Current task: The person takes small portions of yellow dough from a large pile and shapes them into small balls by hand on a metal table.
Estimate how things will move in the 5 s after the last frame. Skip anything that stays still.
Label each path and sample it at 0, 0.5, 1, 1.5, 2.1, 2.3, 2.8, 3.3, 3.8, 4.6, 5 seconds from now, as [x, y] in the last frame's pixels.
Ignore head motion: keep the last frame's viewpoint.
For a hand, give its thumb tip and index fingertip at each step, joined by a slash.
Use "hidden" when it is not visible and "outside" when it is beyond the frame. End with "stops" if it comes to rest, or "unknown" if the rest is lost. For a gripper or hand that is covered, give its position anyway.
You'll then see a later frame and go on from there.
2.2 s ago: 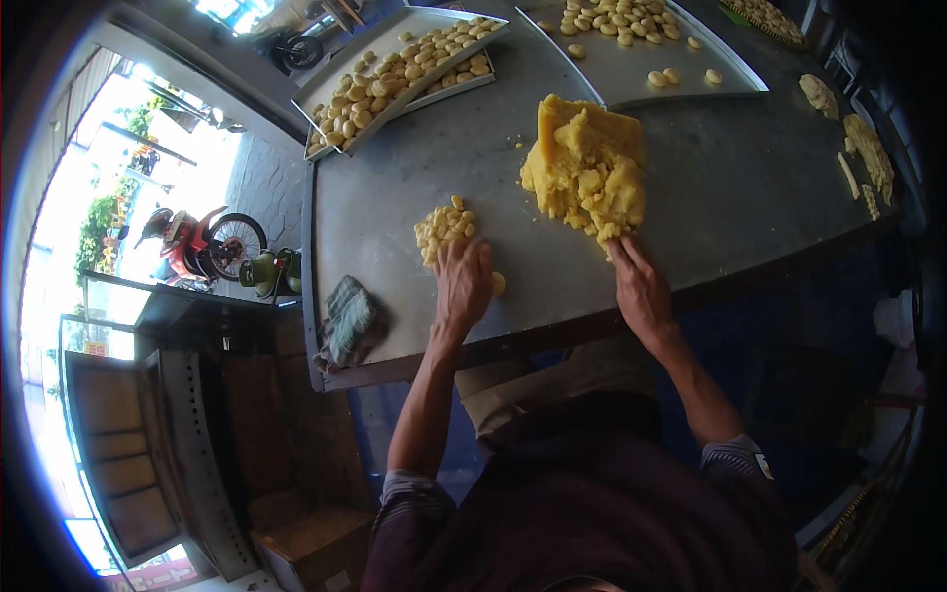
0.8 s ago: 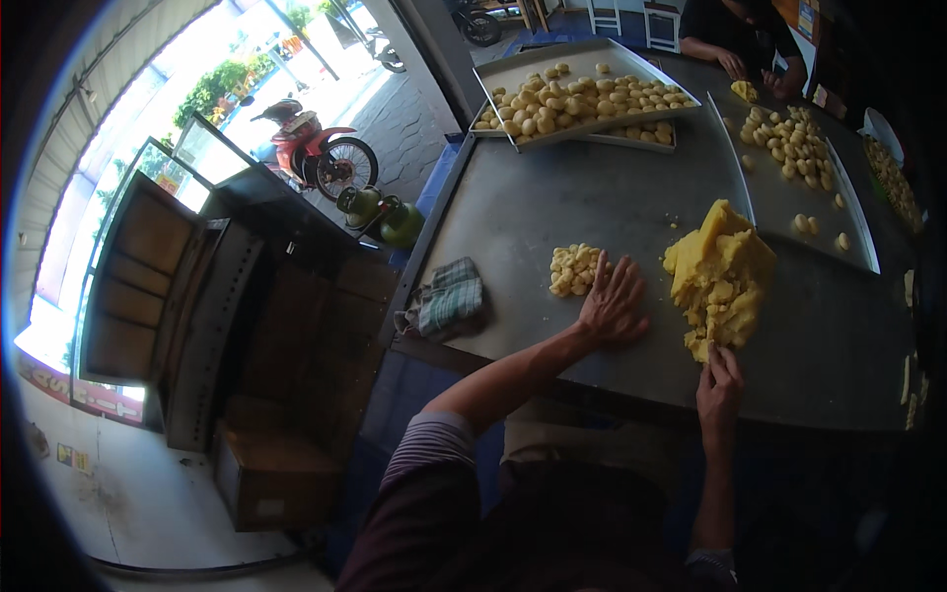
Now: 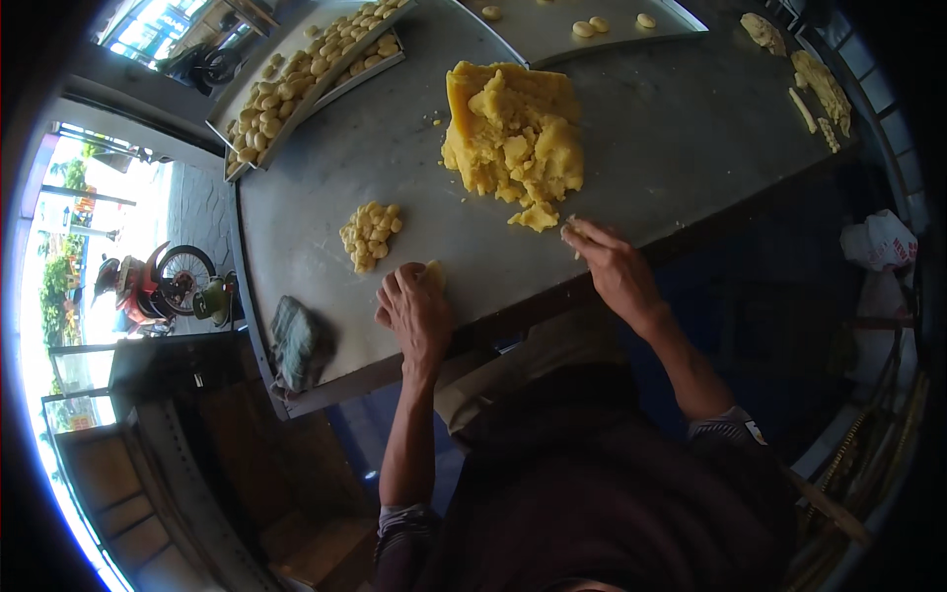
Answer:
small dough ball: [432, 274] [491, 257] [472, 267] [465, 269] [457, 272] [455, 273] [452, 275] hidden hidden hidden hidden
small lump of yellow dough: hidden hidden hidden hidden hidden hidden [559, 207] [561, 209] [533, 224] [554, 217] [569, 208]
left hand: [434, 273]/[418, 267] [475, 255]/[485, 249] [491, 275]/[475, 262] [499, 271]/[491, 269] [459, 268]/[457, 259] [445, 264]/[440, 262] [434, 216]/[423, 213] [342, 223]/[332, 195] [395, 237]/[387, 227] [469, 214]/[450, 199] [446, 229]/[430, 218]
right hand: [592, 256]/[569, 231] [505, 272]/[490, 242] [486, 283]/[473, 268] [512, 256]/[482, 226] [588, 191]/[585, 170] [577, 191]/[580, 161] [560, 214]/[567, 183] [567, 224]/[560, 198] [542, 230]/[530, 210] [565, 218]/[548, 202] [578, 213]/[566, 194]

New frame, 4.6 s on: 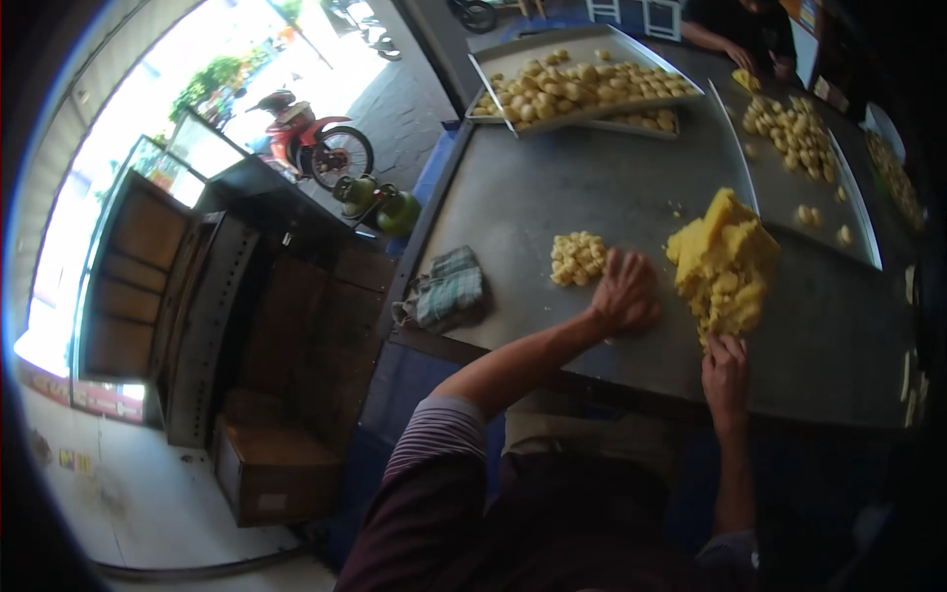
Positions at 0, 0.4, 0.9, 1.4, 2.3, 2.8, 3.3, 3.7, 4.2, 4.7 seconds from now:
small dough ball: hidden hidden [614, 333] [603, 321] [671, 346] [649, 340] [649, 346] [636, 341] [618, 335] [601, 329]
small lump of yellow dough: [707, 346] [723, 347] [757, 351] [758, 350] [679, 342] hidden hidden hidden hidden hidden
left hand: [654, 300]/[649, 278] [631, 297]/[625, 281] [608, 323]/[603, 316] [602, 319]/[602, 311] [664, 341]/[664, 335] [647, 351]/[644, 333] [661, 352]/[656, 341] [664, 334]/[656, 343] [630, 338]/[630, 331] [601, 311]/[597, 307]
right hand: [713, 352]/[711, 332] [726, 356]/[727, 336] [757, 354]/[768, 315] [761, 340]/[766, 311] [679, 362]/[680, 337] [652, 356]/[648, 342] [662, 343]/[668, 315] [729, 325]/[736, 289] [725, 338]/[732, 299] [714, 360]/[718, 341]

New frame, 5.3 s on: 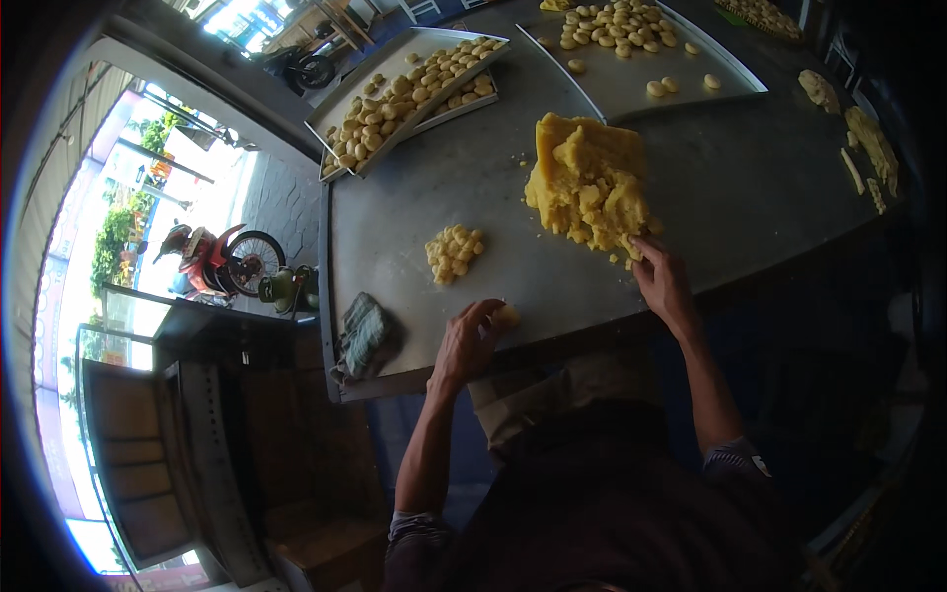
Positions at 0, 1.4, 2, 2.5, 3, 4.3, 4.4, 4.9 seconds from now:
small dough ball: hidden hidden hidden hidden [511, 301] [556, 314] [543, 297] [477, 208]
left hand: [491, 306]/[492, 289] [477, 271]/[472, 265] [541, 251]/[518, 228] [523, 265]/[510, 252] [507, 294]/[498, 290] [577, 309]/[567, 301] [569, 296]/[561, 300] [543, 291]/[549, 295]
right hand: [637, 258]/[632, 237] [633, 269]/[629, 244] [615, 284]/[595, 265] [624, 294]/[611, 270] [618, 300]/[600, 269] [561, 302]/[550, 266] [574, 283]/[566, 260] [638, 246]/[652, 222]

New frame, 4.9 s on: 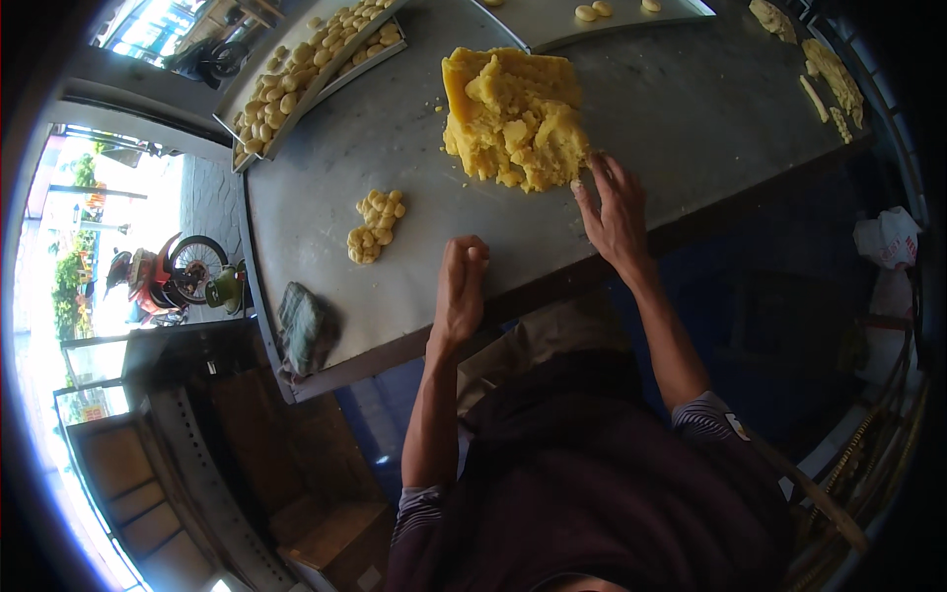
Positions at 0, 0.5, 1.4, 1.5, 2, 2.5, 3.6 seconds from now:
small dough ball: [394, 166] [316, 98] stops
left hand: [478, 247]/[486, 250] [434, 225]/[443, 233] [310, 314]/[356, 227] [296, 508]/[459, 408] [311, 574]/outside [321, 578]/outside [315, 348]/[286, 334]
right hand: [582, 183]/[595, 155] [590, 182]/[596, 159] [598, 182]/[599, 156] [602, 182]/[601, 156] [602, 174]/[599, 153] [598, 171]/[598, 147] [613, 198]/[620, 160]

